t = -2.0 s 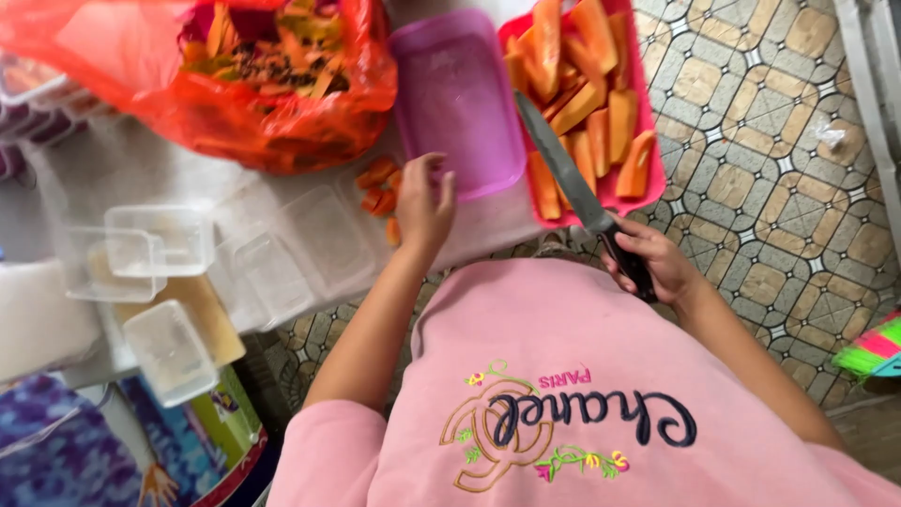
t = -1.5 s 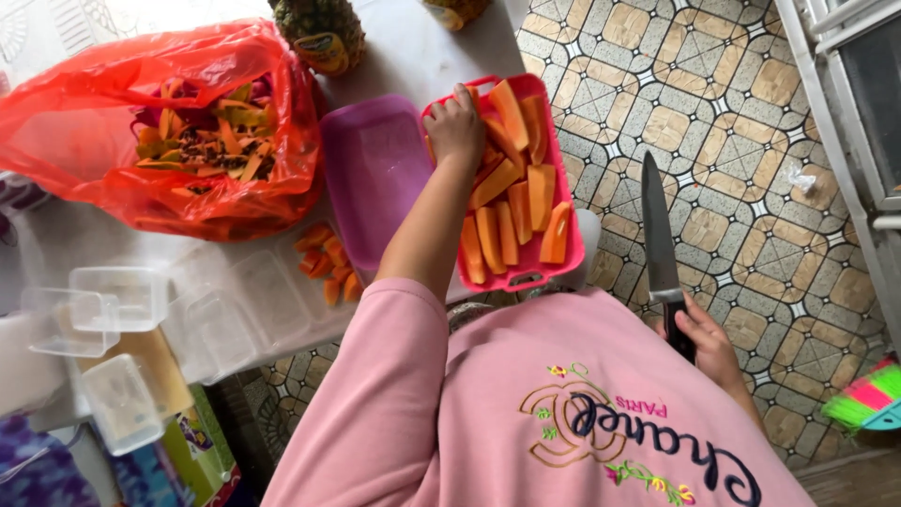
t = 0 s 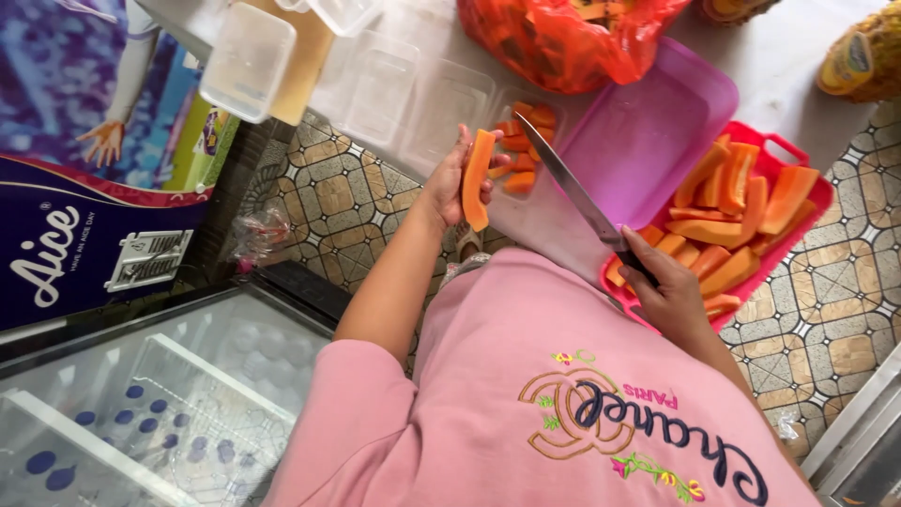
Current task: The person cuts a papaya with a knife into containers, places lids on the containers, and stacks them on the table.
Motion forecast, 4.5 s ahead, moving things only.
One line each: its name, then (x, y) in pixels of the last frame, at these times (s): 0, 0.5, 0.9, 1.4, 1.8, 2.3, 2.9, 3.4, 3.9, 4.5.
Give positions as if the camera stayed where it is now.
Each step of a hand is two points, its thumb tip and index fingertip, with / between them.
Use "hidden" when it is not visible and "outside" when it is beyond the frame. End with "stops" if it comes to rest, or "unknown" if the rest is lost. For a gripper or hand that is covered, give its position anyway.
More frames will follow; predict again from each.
kitchen knife with black handle: (588, 208) (550, 224) (544, 233) (546, 230) (542, 233) (534, 236) (546, 227) (538, 229) (539, 237) (552, 231)
peeled papaya strip: (477, 177) (467, 159) (475, 165) (469, 162) (474, 166) (477, 163) (450, 162) (467, 160) (476, 159) (482, 174)
left hand: (462, 128)/(498, 133) (478, 141)/(496, 153) (488, 149)/(499, 167) (484, 145)/(489, 164) (491, 142)/(501, 165) (486, 129)/(497, 161) (459, 125)/(474, 150) (483, 122)/(494, 151) (459, 109)/(509, 152) (492, 142)/(485, 156)
right hand: (623, 271)/(627, 234) (576, 274)/(573, 241) (566, 284)/(564, 253) (562, 282)/(567, 248) (565, 283)/(562, 249) (553, 279)/(553, 245) (564, 275)/(568, 244) (570, 277)/(565, 245) (561, 274)/(556, 243) (571, 270)/(574, 240)

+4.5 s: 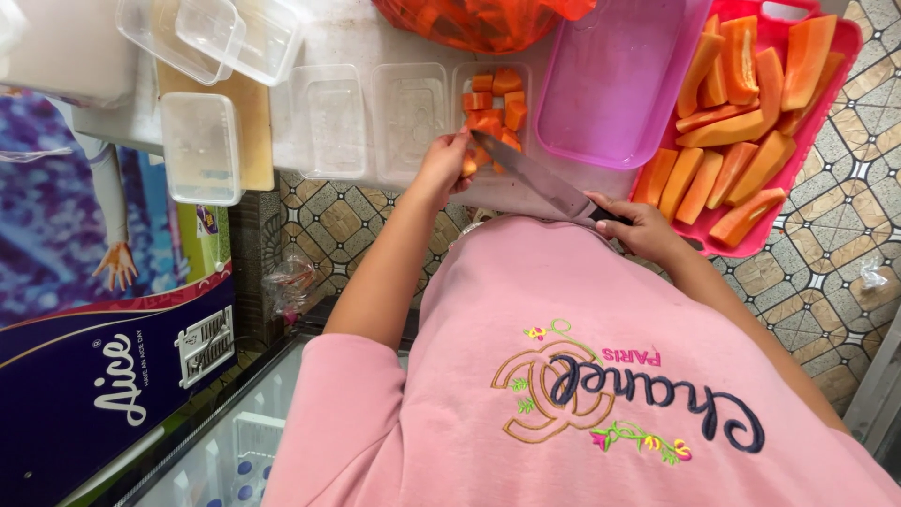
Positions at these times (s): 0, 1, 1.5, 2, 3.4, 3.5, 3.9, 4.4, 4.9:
kitchen knife with black handle: (560, 193) (586, 198) (751, 240) (796, 361) (494, 153) (490, 153) (474, 163) (484, 165) (479, 171)
wide papaya strip: (807, 62) (807, 62) (807, 62) (781, 32) (405, 137) (402, 135) (407, 139) (405, 145) (396, 145)
left hand: (465, 126)/(464, 139) (497, 156)/(495, 123) (721, 121)/(741, 86) (810, 23)/outside (392, 116)/(415, 122) (392, 114)/(412, 121) (399, 121)/(418, 136) (398, 125)/(416, 137) (384, 122)/(409, 140)
right hand: (594, 225)/(586, 194) (637, 225)/(606, 210) (766, 322)/(788, 295) (784, 377)/(820, 346) (556, 193)/(534, 170) (551, 195)/(528, 171) (524, 204)/(503, 177) (540, 202)/(515, 176) (521, 200)/(496, 168)

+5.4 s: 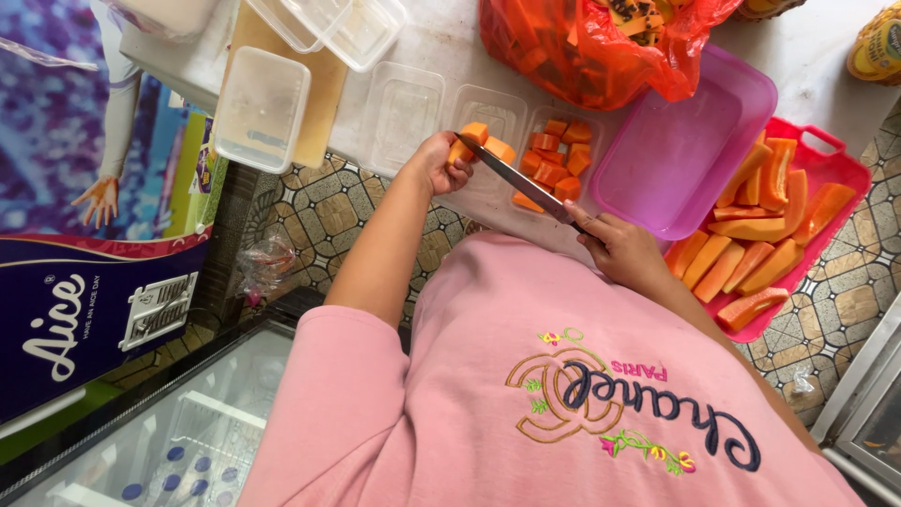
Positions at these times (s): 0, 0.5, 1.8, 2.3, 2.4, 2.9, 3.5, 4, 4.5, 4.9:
kitchen knife with black handle: (539, 196) (533, 209) (703, 297) (829, 439) (810, 439) (827, 442) (861, 326) (618, 226) (553, 212) (541, 213)
long dark-orange papaya strip: (824, 213) (824, 213) (824, 213) (822, 208) (818, 203) (817, 209) (762, 210) (501, 184) (474, 175) (462, 178)
left hand: (462, 137)/(475, 148) (443, 110)/(476, 149) (647, 180)/(665, 148) (825, 211)/(843, 175) (815, 219)/(842, 165) (821, 221)/(833, 179) (795, 181)/(793, 206) (497, 159)/(520, 162) (469, 151)/(486, 162) (458, 156)/(479, 168)
right hand: (580, 238)/(566, 206) (564, 247)/(550, 216) (706, 353)/(714, 313) (805, 490)/(814, 458) (781, 488)/(792, 465) (805, 492)/(813, 466) (843, 387)/(875, 355) (674, 273)/(666, 245) (597, 259)/(582, 233) (582, 263)/(571, 231)

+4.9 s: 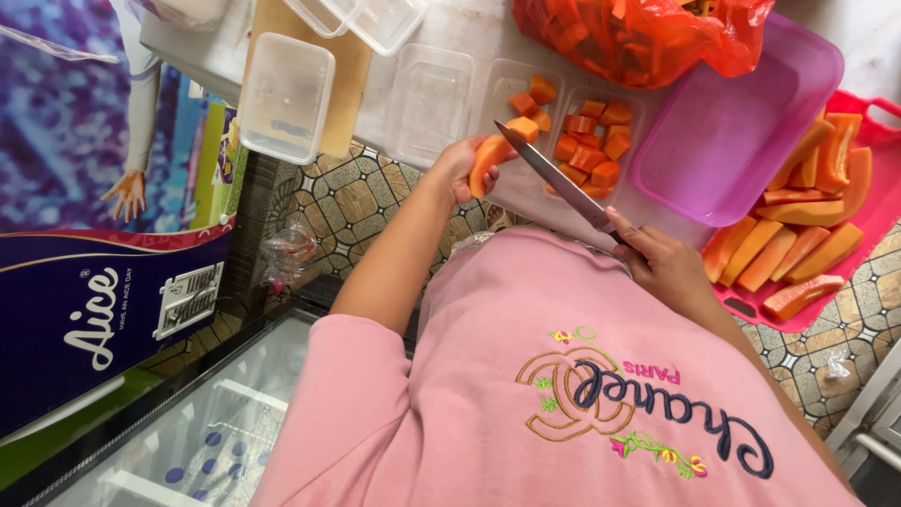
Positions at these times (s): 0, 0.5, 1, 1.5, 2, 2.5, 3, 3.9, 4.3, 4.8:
kitchen knife with black handle: (574, 196) (563, 211) (567, 196) (566, 206) (575, 190) (602, 209) (831, 342) outside outside (684, 229)
long dark-orange papaya strip: (487, 161) (489, 158) (484, 153) (490, 147) (501, 143) hidden hidden hidden hidden hidden
curved pale papaya strip: (856, 183) (856, 183) (856, 183) (856, 183) (856, 183) (856, 183) (856, 183) (840, 193) outside (564, 164)
left hand: (483, 138)/(505, 150) (475, 123)/(502, 145) (468, 112)/(498, 137) (466, 103)/(506, 131) (500, 115)/(487, 131) (528, 139)/(493, 70) (805, 202)/(851, 185) (830, 172)/(846, 176) outside (576, 162)/(568, 149)
right hand: (618, 248)/(607, 215) (595, 252)/(583, 221) (607, 247)/(598, 216) (601, 249)/(589, 219) (604, 236)/(602, 199) (649, 256)/(618, 226) (805, 390)/(844, 366) (897, 478)/outside (879, 421)/outside (728, 283)/(719, 252)

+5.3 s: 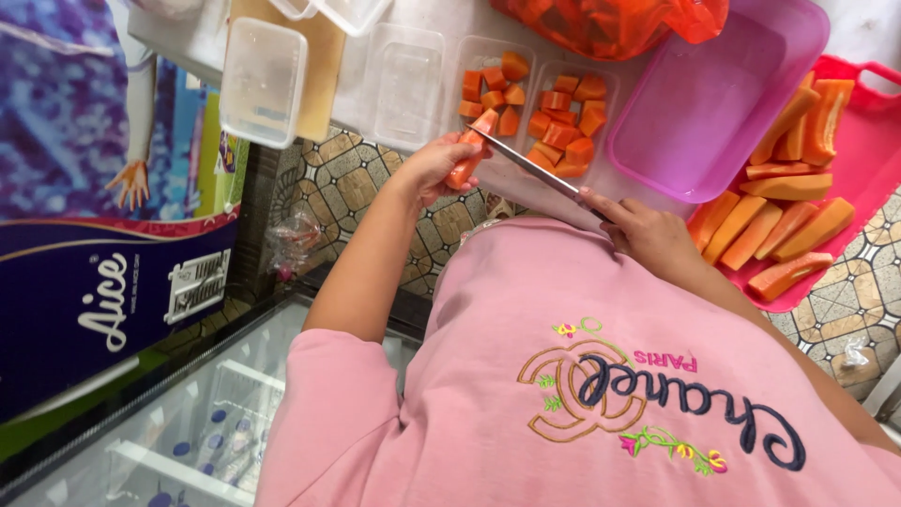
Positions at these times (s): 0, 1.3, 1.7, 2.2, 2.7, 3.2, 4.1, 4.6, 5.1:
kitchen knife with black handle: (556, 183) (542, 192) (550, 181) (546, 189) (548, 194) (556, 179) (779, 294) outside outside
grooved papaya strip: (825, 120) (825, 120) (825, 120) (825, 120) (825, 120) (825, 120) (825, 120) (787, 128) (805, 120)
left hand: (482, 147)/(479, 138) (475, 142)/(470, 142) (450, 89)/(478, 125) (444, 84)/(481, 118) (478, 106)/(475, 126) (482, 99)/(451, 86) (590, 134)/(586, 124) (806, 118)/(803, 116) (816, 120)/(839, 111)
right hand: (608, 226)/(584, 191) (579, 232)/(564, 196) (588, 229)/(576, 192) (587, 231)/(573, 197) (580, 228)/(566, 191) (597, 221)/(581, 184) (765, 358)/(803, 330) (868, 472)/outside (876, 470)/outside

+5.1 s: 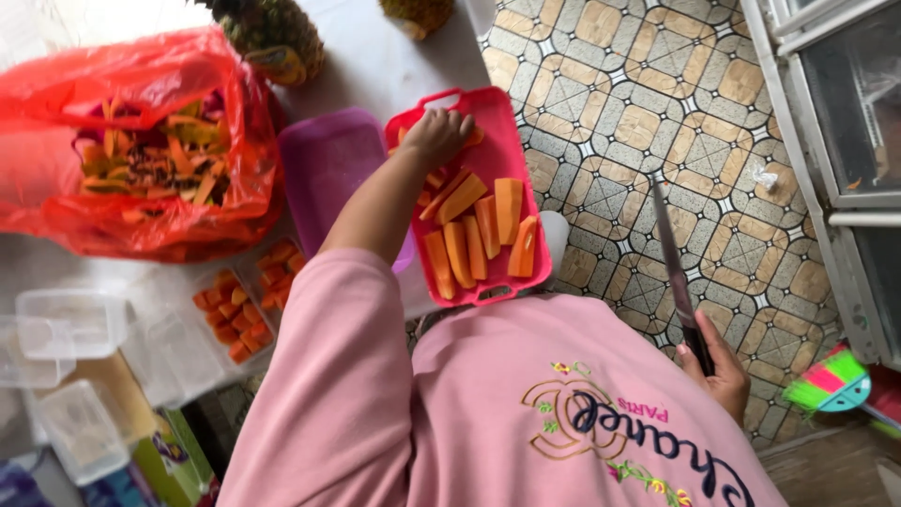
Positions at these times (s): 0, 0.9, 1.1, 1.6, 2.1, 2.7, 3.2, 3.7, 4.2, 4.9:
kitchen knife with black handle: (680, 289) (624, 190) (557, 193) (245, 376) (224, 379) (221, 380) (230, 372) (232, 374) (247, 372) (227, 390)
grooved papaya strip: (458, 134) (436, 210) (413, 270) (209, 393) (180, 385) (192, 371) (186, 374) (188, 367) (200, 358) (201, 333)
left hand: (457, 133)/(462, 117) (408, 193)/(452, 191) (387, 243)/(426, 246) (189, 385)/(209, 362) (165, 374)/(182, 354) (175, 352)/(198, 337) (158, 355)/(199, 341) (163, 347)/(193, 332) (187, 344)/(206, 334) (156, 351)/(174, 341)
right hand: (679, 352)/(703, 314) (624, 255)/(645, 209) (559, 247)/(579, 199) (298, 373)/(269, 371) (276, 383)/(235, 378) (273, 388)/(237, 378) (277, 383)/(243, 369) (283, 379)/(246, 371) (285, 379)/(256, 362) (259, 394)/(244, 374)

